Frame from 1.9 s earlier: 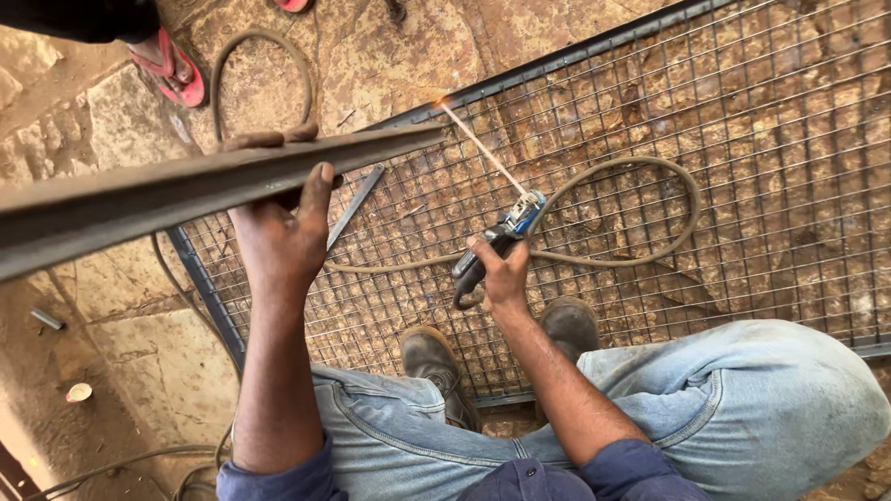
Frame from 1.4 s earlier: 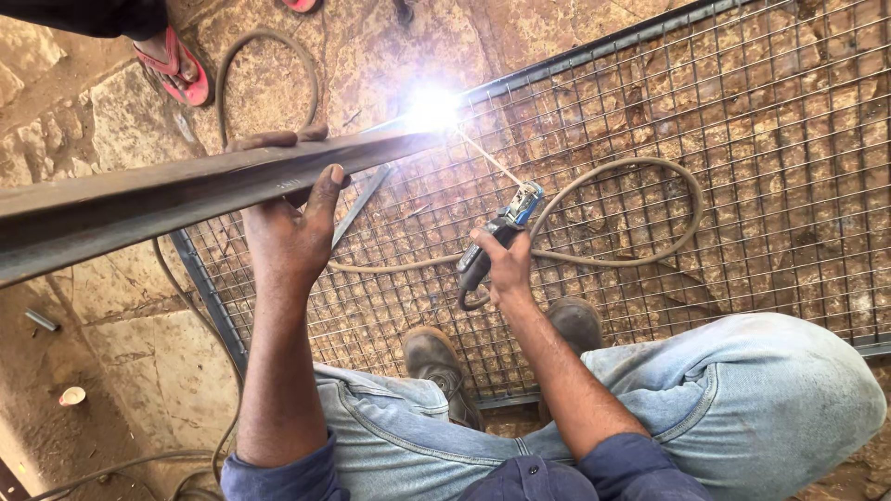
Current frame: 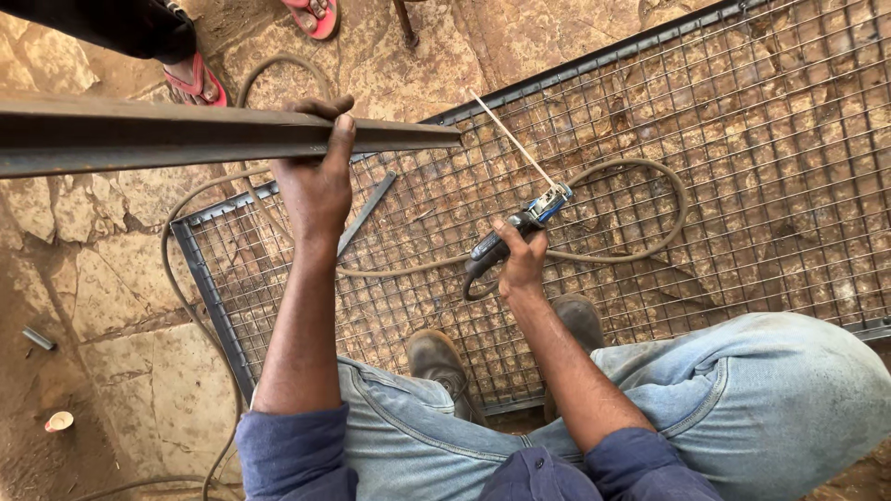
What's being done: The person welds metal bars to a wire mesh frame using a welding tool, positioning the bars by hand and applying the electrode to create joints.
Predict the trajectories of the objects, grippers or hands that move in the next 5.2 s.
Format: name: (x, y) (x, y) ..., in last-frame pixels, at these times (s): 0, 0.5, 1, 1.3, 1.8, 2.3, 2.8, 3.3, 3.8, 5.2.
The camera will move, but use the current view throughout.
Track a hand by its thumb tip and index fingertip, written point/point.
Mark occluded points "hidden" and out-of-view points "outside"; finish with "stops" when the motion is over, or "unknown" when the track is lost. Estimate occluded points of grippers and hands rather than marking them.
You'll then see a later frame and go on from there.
long steel angle bar: (231, 135) (232, 134) (226, 138) (227, 127) (220, 132) (219, 134) (219, 138) (245, 132) (368, 209) (368, 209)
blue and black welding electrode holder with rod and cable: (518, 230) (520, 230) (516, 228) (514, 227) (509, 232) (508, 231) (507, 230) (509, 231) (502, 209) (363, 241)
left hand: (349, 121)/(336, 114) (322, 122)/(308, 114) (299, 130)/(280, 121) (307, 123)/(288, 112) (329, 124)/(309, 116) (331, 123)/(312, 114) (330, 126)/(310, 116) (336, 126)/(321, 119) (363, 182)/(337, 186) (374, 253)/(386, 250)
right hand: (501, 224)/(518, 217) (503, 223)/(521, 216) (498, 227)/(514, 220) (496, 228)/(512, 221) (487, 235)/(504, 228) (488, 232)/(506, 224) (486, 232)/(505, 225) (488, 230)/(508, 223) (495, 208)/(493, 195) (363, 267)/(385, 225)

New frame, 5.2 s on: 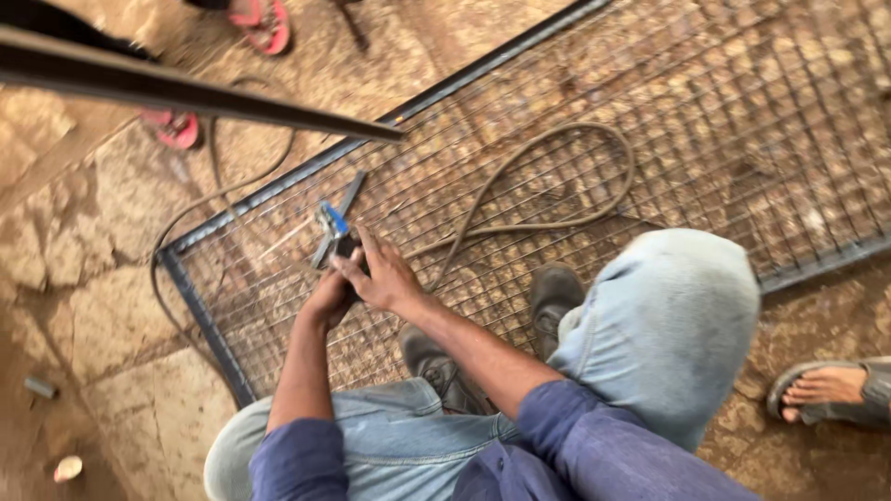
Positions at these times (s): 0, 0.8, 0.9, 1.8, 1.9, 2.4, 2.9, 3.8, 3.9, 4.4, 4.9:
blue and black welding electrode holder with rod and cable: (341, 242) (296, 245) (289, 242) (278, 227) (286, 214) (268, 227) (261, 210) (242, 256) (237, 259) stops
left hand: (353, 255)/(366, 253) (271, 214)/(300, 230) (258, 216)/(290, 230) (272, 198)/(282, 221) (296, 194)/(283, 221) (265, 206)/(275, 229) (284, 199)/(258, 221) (205, 231)/(241, 244) (199, 237)/(235, 248) (184, 256)/(233, 255) (178, 261)/(231, 256)
right hand: (340, 264)/(361, 226) (319, 437)/(320, 420) (331, 432)/(335, 422) outside outside outside outside outside/(282, 483) outside/(291, 483) outside/(303, 458) (311, 469)/(323, 439)

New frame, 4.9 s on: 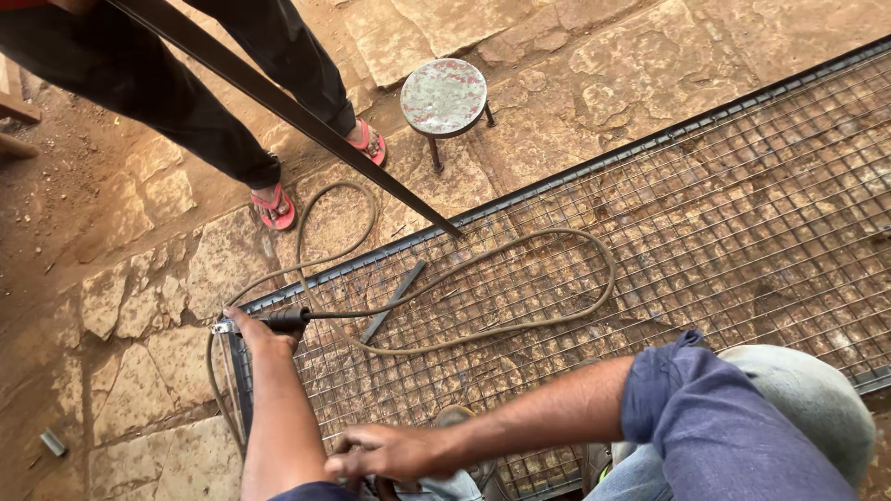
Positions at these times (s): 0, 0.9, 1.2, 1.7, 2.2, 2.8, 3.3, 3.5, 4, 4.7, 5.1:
long steel angle bar: (290, 109) (290, 109) (290, 109) (290, 109) (290, 109) (290, 109) (290, 109) (290, 109) (511, 121) (501, 87) (478, 85)
blue and black welding electrode holder with rod and cable: (267, 321) (360, 255) (440, 245) (720, 284) (809, 321) (814, 357) (784, 410) (793, 416) (689, 315) (602, 262) (593, 264)
left hand: (224, 307)/(264, 316) (328, 272)/(364, 256) (461, 366)/(465, 350) (396, 326)/(401, 303) (304, 294)/(310, 281) (348, 295)/(346, 288) (370, 285)/(367, 272) (391, 273)/(380, 249) (474, 150)/(436, 125) (473, 122)/(476, 143) (470, 114)/(469, 134)
right hand: (331, 463)/(335, 460) (346, 272)/(353, 260) (438, 286)/(441, 254) (687, 301)/(699, 296) (774, 322)/(790, 334) (780, 365)/(805, 372) (747, 410)/(770, 420) (764, 414)/(776, 419) (669, 334)/(683, 306) (580, 278)/(595, 259) (573, 279)/(585, 261)

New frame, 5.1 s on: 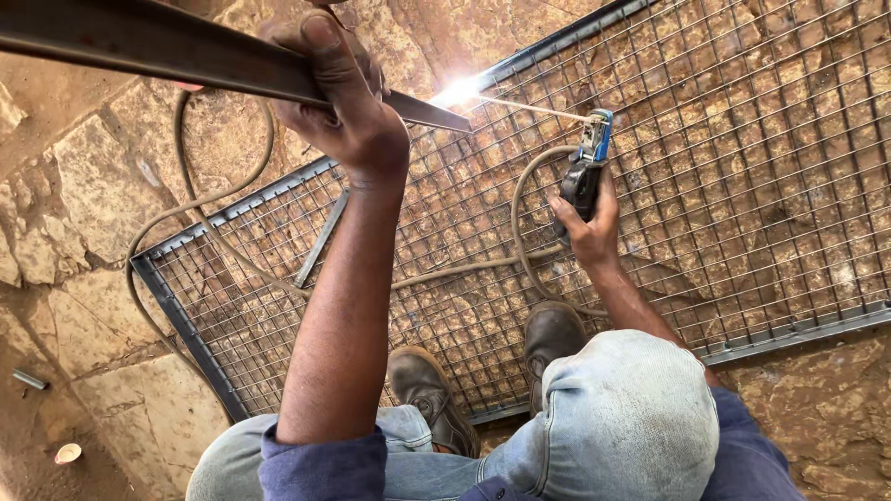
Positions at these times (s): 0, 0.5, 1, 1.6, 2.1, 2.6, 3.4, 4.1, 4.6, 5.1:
long steel angle bar: (244, 63) (250, 78) (249, 72) (248, 75) (249, 75) (252, 69) (279, 81) (310, 29) (313, 80) (323, 122)
blue and black welding electrode holder with rod and cable: (585, 173) (588, 171) (587, 169) (586, 166) (594, 166) (685, 173) (742, 162) (709, 177) (681, 171) (661, 175)
left hand: (319, 33)/(337, 62) (317, 47)/(338, 76) (310, 32)/(330, 71) (309, 42)/(333, 73) (301, 42)/(329, 70) (304, 37)/(329, 70) (311, 31)/(320, 63) outside/(373, 8) (416, 18)/(393, 51) (469, 40)/(438, 72)
right hand: (556, 199)/(575, 167) (559, 197)/(578, 168) (560, 196)/(580, 165) (560, 191)/(577, 165) (569, 188)/(588, 154) (710, 173)/(685, 153) (701, 191)/(720, 167) (663, 203)/(695, 169) (642, 201)/(671, 165) (633, 197)/(656, 169)

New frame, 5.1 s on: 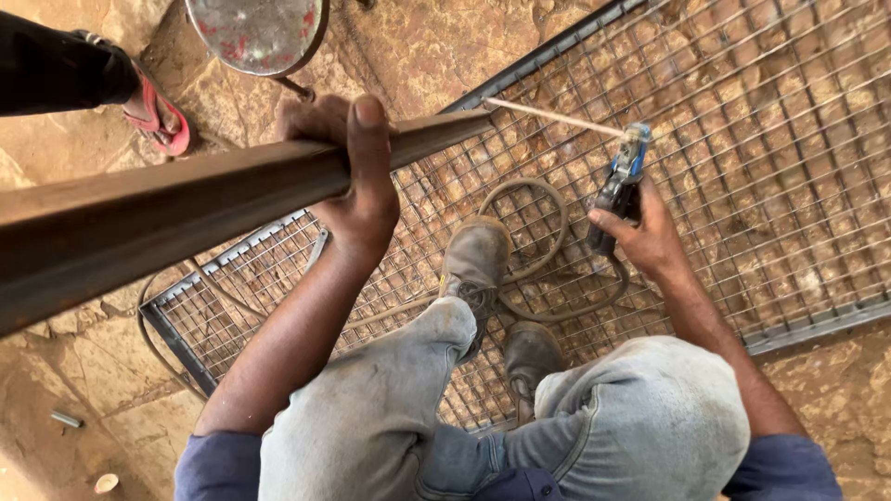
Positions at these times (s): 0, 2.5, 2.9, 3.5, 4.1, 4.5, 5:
long steel angle bar: (251, 188) (421, 108) (431, 99) (260, 75) stops
blue and black welding electrode holder with rod and cable: (621, 186) (499, 226) (504, 236) (608, 260) (706, 226) (637, 131) (613, 139)
small round metal stool: (256, 22) (256, 22) (256, 22) (256, 22) outside (272, 154) (385, 240)
left hand: (368, 103)/(346, 135) (394, 82)/(398, 84) (412, 75)/(400, 67) (268, 107)/(287, 104) (228, 31)/(243, 32) (225, 174)/(212, 162) (336, 249)/(328, 240)
right hand: (595, 212)/(616, 180) (507, 249)/(503, 199) (507, 252)/(501, 209) (583, 273)/(611, 242) (657, 238)/(707, 203) (617, 144)/(644, 105) (619, 138)/(613, 104)

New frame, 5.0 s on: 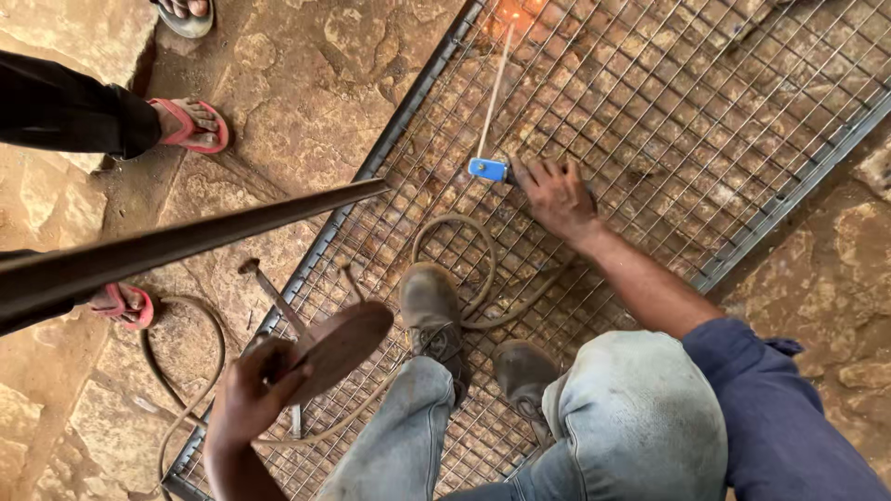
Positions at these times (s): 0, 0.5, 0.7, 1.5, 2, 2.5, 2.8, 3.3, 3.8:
blue and black welding electrode holder with rod and cable: (526, 178) (513, 170) (514, 171) (627, 146) stops
small round metal stool: (337, 351) (352, 327) (366, 329) (478, 287) (804, 227) outside outside (838, 292) hidden
left hand: (305, 365)/(297, 359) (330, 342)/(317, 330) (344, 344)/(332, 331) (448, 291)/(434, 276) (556, 286)/(542, 201) (524, 308)/(515, 265) (535, 356)/(500, 277) (441, 283)/(418, 277) (599, 70)/(564, 49)
right hand: (532, 174)/(515, 149) (529, 175)/(508, 148) (512, 185)/(506, 148) (548, 262)/(515, 227) outside outside outside (781, 273)/(801, 237) (887, 254)/(880, 225)

